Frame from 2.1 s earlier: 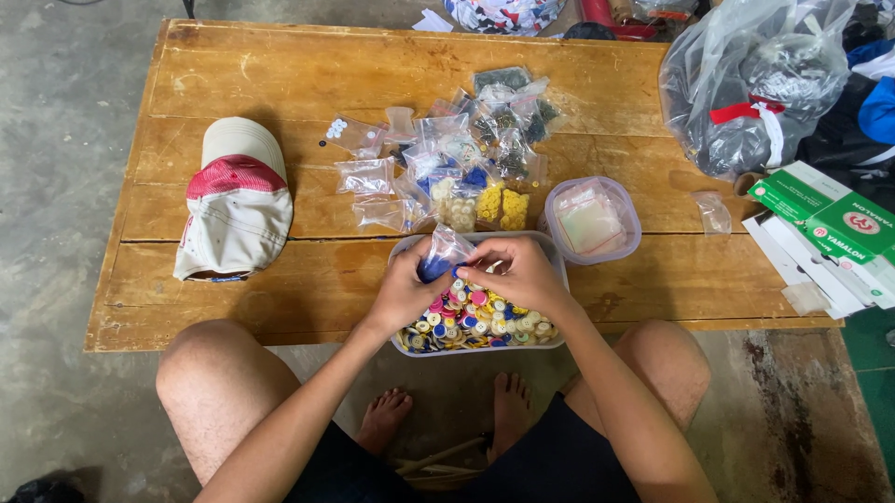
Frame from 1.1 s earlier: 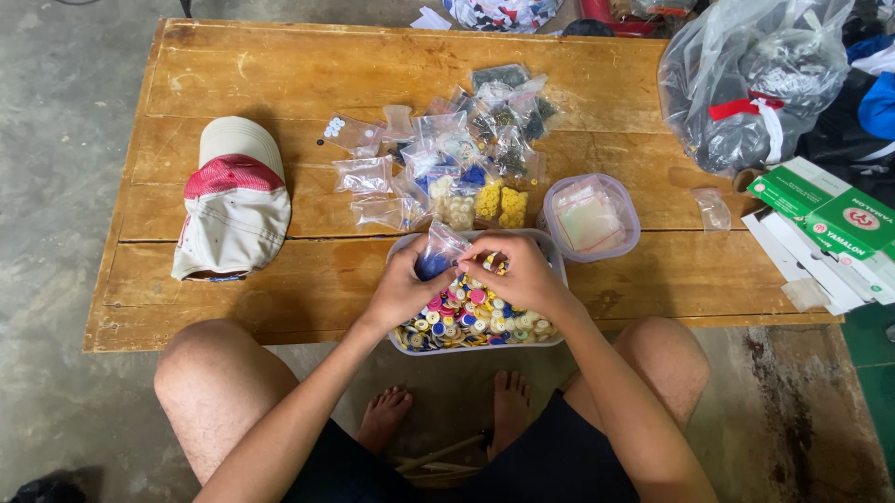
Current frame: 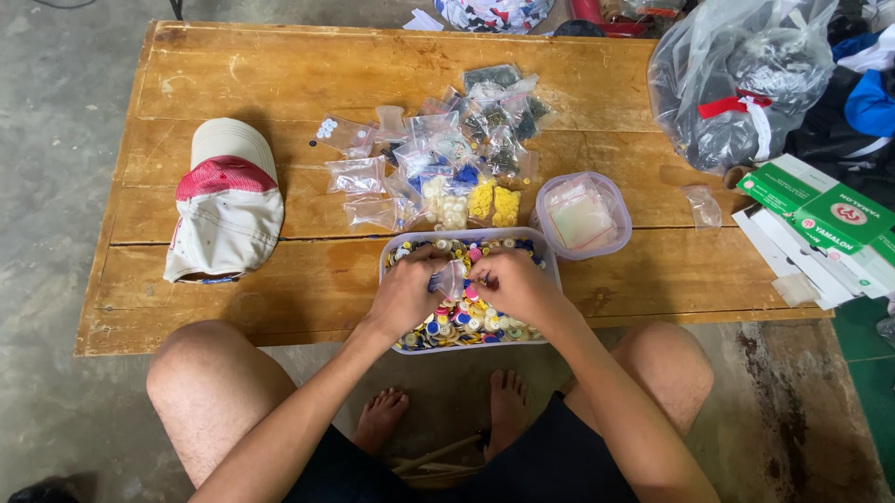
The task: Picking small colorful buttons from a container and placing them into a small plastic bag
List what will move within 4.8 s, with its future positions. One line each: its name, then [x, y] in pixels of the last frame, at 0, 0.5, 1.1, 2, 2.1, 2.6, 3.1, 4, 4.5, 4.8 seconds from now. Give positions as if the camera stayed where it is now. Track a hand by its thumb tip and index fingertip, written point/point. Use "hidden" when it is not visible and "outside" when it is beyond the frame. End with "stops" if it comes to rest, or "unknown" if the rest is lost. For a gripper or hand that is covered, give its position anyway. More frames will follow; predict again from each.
small clear zip bag of blue buttons: [446, 281] [447, 284] [444, 279] [431, 263] [431, 262] [435, 261] [438, 277] [446, 287] [438, 283] [445, 287]
blue button: hidden hidden hidden [460, 267] [456, 266] [463, 247] hidden hidden hidden hidden
left hand: [442, 290]/[452, 278] [440, 295]/[450, 280] [448, 295]/[459, 290] [456, 276]/[456, 270] [456, 276]/[456, 269] [469, 276]/[455, 236] [469, 287]/[459, 271] [449, 300]/[458, 291] [424, 294]/[443, 275] [428, 294]/[455, 283]
right hand: [475, 287]/[470, 280] [472, 278]/[471, 273] [479, 283]/[473, 273] [470, 272]/[466, 261] [465, 272]/[461, 261] [474, 253]/[467, 245] [455, 268]/[435, 261] [469, 283]/[470, 274] [484, 274]/[483, 273] [476, 279]/[475, 274]

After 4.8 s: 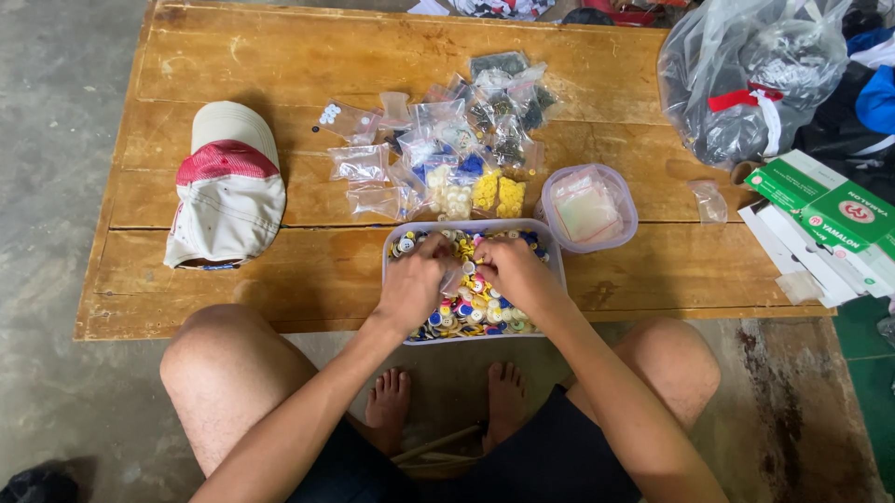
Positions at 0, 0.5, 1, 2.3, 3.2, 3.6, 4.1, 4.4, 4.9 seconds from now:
small clear zip bag of blue buttons: [450, 278] [444, 288] [440, 273] [421, 259] [438, 265] [442, 263] [410, 253] stops
left hand: [433, 285]/[460, 275] [434, 287]/[449, 291] [425, 278]/[443, 274] [453, 259]/[458, 251] [470, 269]/[466, 273] [473, 274]/[472, 260] [422, 222]/[426, 220] [417, 220]/[427, 225] [428, 246]/[423, 238]
right hand: [481, 271]/[480, 266] [483, 258]/[481, 258] [487, 254]/[486, 250] [466, 258]/[461, 242] [465, 256]/[459, 250] [467, 259]/[455, 255] [448, 310]/[438, 307] [460, 269]/[457, 263] [442, 290]/[437, 274]

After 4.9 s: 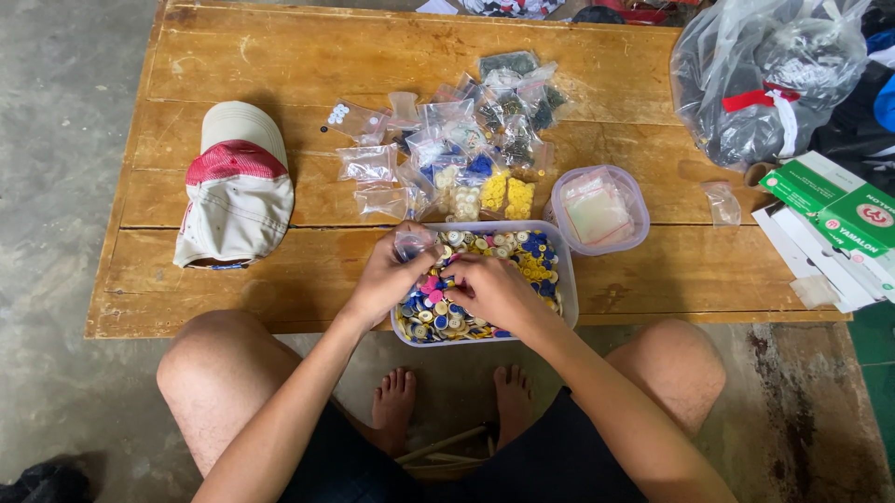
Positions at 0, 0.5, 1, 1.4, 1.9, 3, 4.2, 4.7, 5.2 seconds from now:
small clear zip bag of blue buttons: [413, 249] [417, 260] [417, 262] [422, 263] [423, 266] [434, 270] [440, 273] [443, 276] [419, 263]
left hand: [435, 247]/[430, 239] [437, 248]/[442, 238] [434, 240]/[437, 230] [439, 243]/[440, 230] [436, 241]/[440, 220] [425, 277]/[452, 257] [428, 289]/[448, 265] [425, 284]/[447, 269] [447, 261]/[455, 251]
right hand: [449, 291]/[444, 275] [464, 280]/[457, 272] [454, 292]/[450, 289] [459, 295]/[457, 291] [461, 300]/[459, 297] [476, 269]/[469, 264] [469, 276]/[459, 273] [464, 276]/[457, 273] [467, 264]/[462, 255]

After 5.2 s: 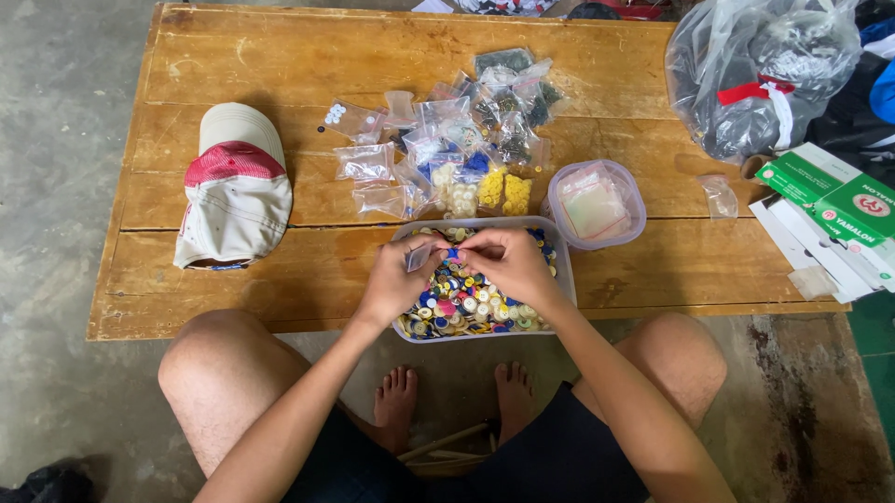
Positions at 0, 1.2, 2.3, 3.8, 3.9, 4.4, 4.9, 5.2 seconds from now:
small clear zip bag of blue buttons: [417, 258] [416, 256] [440, 271] [414, 250] [398, 241] [390, 248] [401, 249] [407, 251]
left hand: [444, 256]/[452, 246] [453, 256]/[454, 242] [473, 280]/[465, 253] [432, 224]/[425, 219] [384, 201]/[408, 207] [367, 209]/[414, 215] [392, 216]/[413, 224] [403, 217]/[421, 226]
right hand: [464, 259]/[459, 250] [460, 255]/[457, 240] [459, 271]/[441, 256] [470, 235]/[464, 225] [457, 261]/[450, 252] [452, 261]/[448, 263] [431, 281]/[426, 275] [436, 284]/[433, 278]

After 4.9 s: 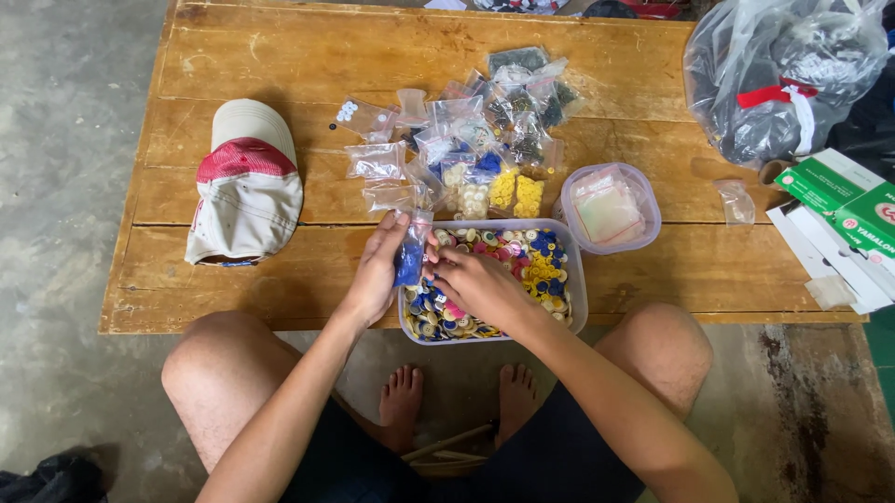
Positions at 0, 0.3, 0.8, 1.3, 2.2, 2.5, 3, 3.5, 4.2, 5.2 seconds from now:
small clear zip bag of blue buttons: [413, 250] [419, 252] [422, 253] [411, 233] [462, 263] [460, 263] [464, 260] [452, 258] [458, 263] [460, 275]
left hand: [404, 216]/[425, 224] [415, 218]/[433, 227] [416, 216]/[434, 226] [423, 219]/[428, 208] [484, 271]/[484, 235] [483, 270]/[478, 234] [485, 273]/[483, 231] [450, 230]/[466, 234] [477, 262]/[453, 254] [474, 314]/[466, 272]
right hand: [441, 283]/[436, 276] [447, 285]/[443, 280] [448, 295]/[440, 295] [448, 289]/[438, 284] [489, 258]/[478, 248] [500, 255]/[473, 241] [498, 245]/[487, 230] [532, 271]/[529, 271] [513, 281]/[506, 278] [532, 279]/[528, 278]

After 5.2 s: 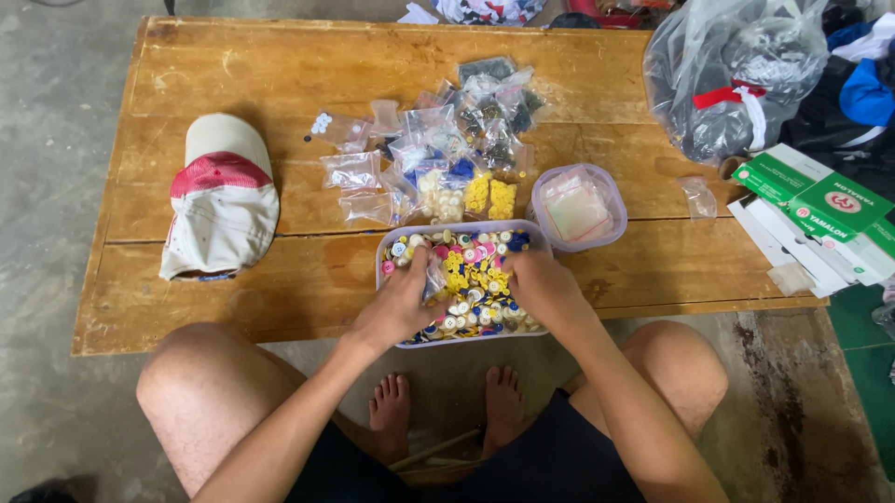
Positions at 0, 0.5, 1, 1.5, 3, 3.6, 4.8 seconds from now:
small clear zip bag of blue buttons: [434, 277] [455, 284] [439, 270] [439, 271] [418, 265] [424, 274] [425, 276]
left hand: [449, 313]/[439, 273] [456, 314]/[456, 280] [457, 271]/[451, 257] [458, 273]/[455, 257] [443, 267]/[448, 254] [442, 276]/[446, 264] [452, 284]/[442, 277]
right hand: [506, 278]/[503, 278] [484, 296]/[482, 289] [518, 256]/[518, 234] [504, 250]/[507, 233] [461, 261]/[454, 256] stops

